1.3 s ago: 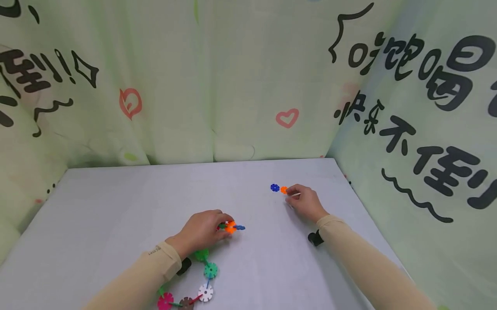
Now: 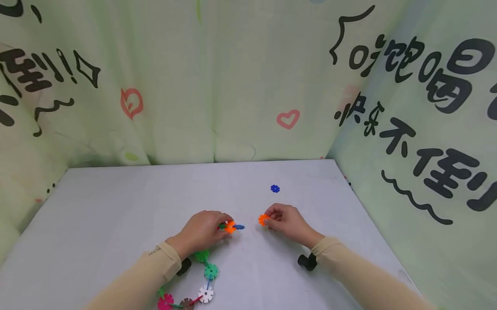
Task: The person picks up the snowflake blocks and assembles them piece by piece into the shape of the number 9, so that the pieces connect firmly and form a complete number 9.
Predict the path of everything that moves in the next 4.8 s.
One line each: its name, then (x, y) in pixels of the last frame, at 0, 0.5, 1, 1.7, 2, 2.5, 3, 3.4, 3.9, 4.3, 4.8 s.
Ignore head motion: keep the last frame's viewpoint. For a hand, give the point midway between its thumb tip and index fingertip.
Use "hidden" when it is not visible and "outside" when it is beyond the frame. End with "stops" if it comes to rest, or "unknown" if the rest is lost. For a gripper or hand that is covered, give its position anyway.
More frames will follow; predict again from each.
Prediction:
orange snowflake block: (264, 220) (250, 228) (250, 228) (247, 230) (245, 228) stops
dark blue snowflake block: (275, 189) (275, 189) (275, 189) (275, 189) (275, 189) (275, 189) (275, 189) (275, 188) (276, 193) (274, 198) (262, 215)
right hand: (272, 219) (257, 228) (257, 227) (255, 229) (253, 228) (272, 210) (283, 194) (282, 187) (283, 192) (281, 197) (270, 216)

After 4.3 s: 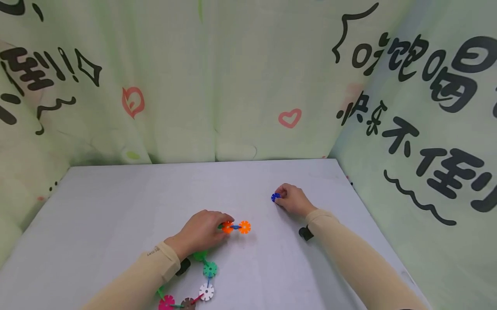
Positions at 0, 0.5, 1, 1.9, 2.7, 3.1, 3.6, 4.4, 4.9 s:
multicolored snowflake block assembly: (197, 257) (198, 257) (198, 257) (199, 258) (198, 255) (198, 256) (199, 254) (201, 254) (213, 246)
orange snowflake block: (245, 227) (244, 226) (245, 225) (247, 227) (244, 226) (245, 226) (246, 226) (250, 232) (259, 241)
dark blue snowflake block: (276, 197) (263, 215) (257, 223) (257, 227) (256, 227) (256, 228) hidden hidden hidden
left hand: (237, 227) (237, 226) (237, 226) (240, 227) (238, 224) (238, 226) (218, 235) (208, 241) (218, 231)
right hand: (282, 197) (271, 215) (264, 224) (262, 229) (254, 224) (248, 226) (248, 227) (252, 232) (263, 237)

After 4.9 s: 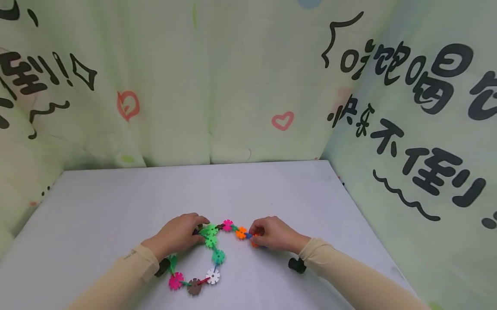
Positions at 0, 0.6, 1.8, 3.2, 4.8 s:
multicolored snowflake block assembly: (208, 247) (208, 248) (223, 241) (221, 238) hidden
orange snowflake block: (254, 241) (255, 243) (260, 267) (229, 281) hidden
dark blue snowflake block: hidden (264, 245) (265, 277) (224, 294) hidden
left hand: (213, 232) (188, 249) (201, 243) (202, 230) unknown
right hand: (258, 237) (244, 227) (250, 228) (240, 221) unknown

